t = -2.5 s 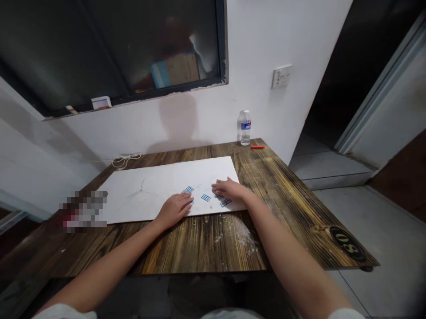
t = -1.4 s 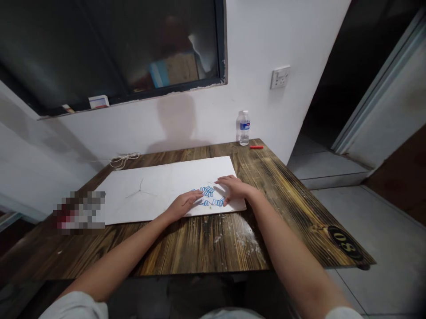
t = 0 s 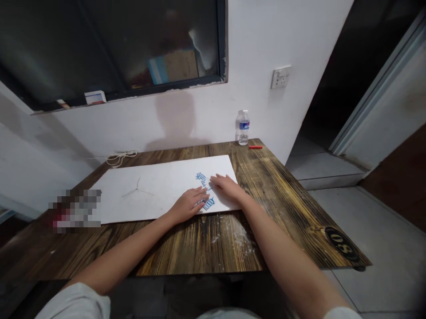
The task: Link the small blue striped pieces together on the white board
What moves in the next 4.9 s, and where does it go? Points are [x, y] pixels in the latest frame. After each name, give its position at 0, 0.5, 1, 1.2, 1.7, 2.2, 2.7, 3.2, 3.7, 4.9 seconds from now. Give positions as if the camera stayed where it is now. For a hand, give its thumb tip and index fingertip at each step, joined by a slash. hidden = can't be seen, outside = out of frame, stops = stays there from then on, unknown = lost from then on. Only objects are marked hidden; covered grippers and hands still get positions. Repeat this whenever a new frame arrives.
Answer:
left hand: [205, 204]/[211, 197] [196, 206]/[200, 194] unknown
right hand: [216, 185]/[209, 181] [215, 193]/[209, 195] [209, 211]/[202, 181] [206, 205]/[205, 174] [212, 191]/[211, 183] [216, 198]/[213, 196] [211, 198]/[210, 199] [212, 196]/[207, 197] [210, 205]/[206, 204] [208, 200]/[201, 201]

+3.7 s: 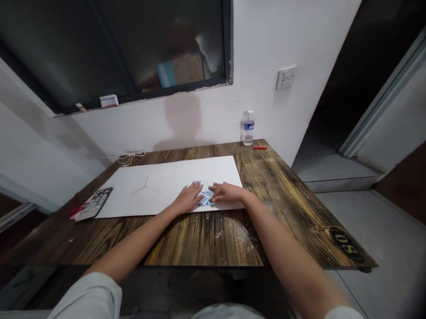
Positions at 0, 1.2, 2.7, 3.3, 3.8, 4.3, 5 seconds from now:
left hand: [203, 196]/[204, 186] [205, 191]/[210, 183] [205, 193]/[204, 183] [209, 201]/[211, 189] [213, 214]/[216, 204] [209, 208]/[211, 208] [195, 211]/[195, 201]
right hand: [214, 202]/[210, 201] [212, 197]/[206, 198] [216, 192]/[210, 193] [218, 192]/[212, 191] [219, 192]/[218, 192] [219, 192]/[218, 192] [220, 189]/[215, 186]

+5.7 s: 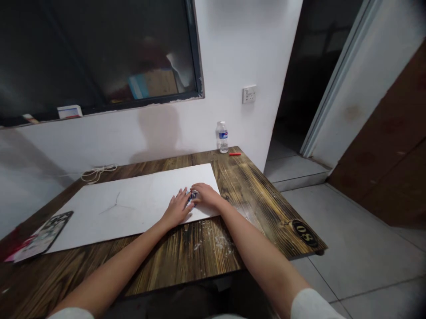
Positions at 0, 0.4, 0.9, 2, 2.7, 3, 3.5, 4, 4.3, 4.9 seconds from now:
left hand: [193, 203]/[192, 192] [191, 208]/[193, 199] [194, 206]/[190, 194] [181, 202]/[183, 197] [178, 216]/[186, 211] [178, 210]/[184, 205] [181, 208]/[186, 200] [179, 208]/[181, 208] [171, 202]/[173, 200] [178, 207]/[186, 201]
right hand: [192, 200]/[189, 190] [194, 197]/[188, 194] [199, 197]/[194, 199] [193, 207]/[185, 211] [190, 204]/[184, 197] [193, 210]/[187, 209] [183, 213]/[179, 214] [190, 208]/[186, 207] [188, 210]/[186, 207] [188, 215]/[185, 201]

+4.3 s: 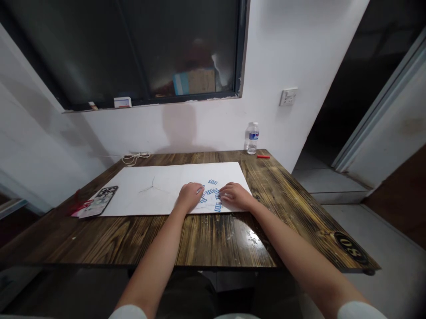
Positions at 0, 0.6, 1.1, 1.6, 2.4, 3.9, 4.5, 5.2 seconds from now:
left hand: [203, 189]/[204, 188] [210, 194]/[216, 191] [208, 196]/[207, 201] [210, 198]/[211, 199] [211, 197]/[210, 188] [215, 206]/[221, 199] [201, 181]/[205, 185] [206, 182]/[210, 187]
right hand: [221, 199]/[218, 196] [218, 204]/[215, 190] [226, 190]/[224, 183] [227, 189]/[225, 183] [223, 193]/[219, 187] [227, 191]/[224, 183] [226, 209]/[225, 203] [228, 211]/[231, 209]

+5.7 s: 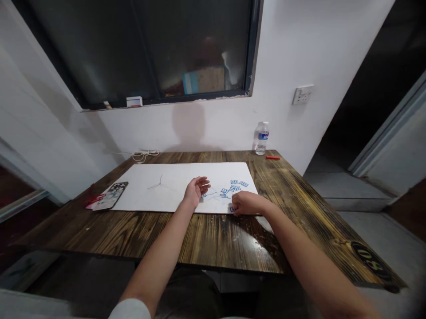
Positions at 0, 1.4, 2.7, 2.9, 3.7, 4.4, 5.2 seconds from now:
small blue striped piece: [231, 209] [201, 195] stops
small blue striped piece: [224, 193] [224, 191] [202, 179] [202, 179] [203, 180] [203, 180] [212, 184]
small blue striped piece: hidden hidden hidden hidden [226, 193] [231, 193] [229, 183]
left hand: [200, 178]/[206, 179] [195, 177]/[201, 178] [204, 178]/[200, 178] [203, 179]/[201, 178] [204, 179]/[202, 179] [205, 180]/[202, 180] [211, 183]/[211, 183]
right hand: [236, 215]/[238, 212] [229, 193]/[228, 194] [228, 197]/[228, 194] [231, 196]/[229, 194] [235, 195]/[228, 191] [235, 197]/[232, 198] [231, 186]/[232, 186]

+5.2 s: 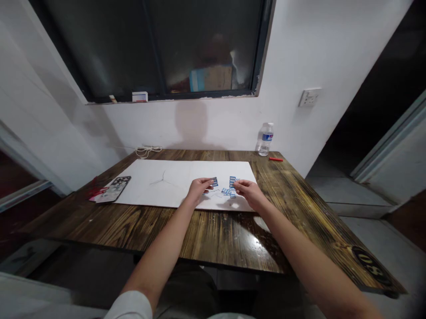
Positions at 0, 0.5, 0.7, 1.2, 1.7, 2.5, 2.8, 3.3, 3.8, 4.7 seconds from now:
small blue striped piece: [214, 182] [225, 190] [225, 190] [217, 181] [206, 176] [208, 178] [209, 178] [212, 180] [224, 191] [210, 178]
small blue striped piece: [232, 182] [227, 187] [227, 188] [218, 182] [206, 176] [208, 178] [210, 178] [213, 180] [224, 191] [210, 178]
small blue striped piece: hidden hidden hidden hidden [234, 191] [235, 190] [237, 187] [233, 184] [227, 190] [210, 179]
left hand: [214, 181]/[214, 180] [226, 187]/[225, 188] [227, 188]/[226, 189] [218, 180]/[216, 180] [206, 175]/[204, 175] [209, 176]/[207, 177] [210, 177]/[208, 178] [213, 178]/[211, 179] [225, 190]/[224, 191] [210, 176]/[208, 177]
right hand: [234, 185]/[235, 185] [228, 190]/[231, 192] [227, 191]/[231, 192] [233, 186]/[234, 186] [236, 191]/[234, 191] [236, 190]/[236, 191] [240, 186]/[238, 185] [236, 183]/[239, 179] [228, 190]/[230, 188] [236, 189]/[236, 187]

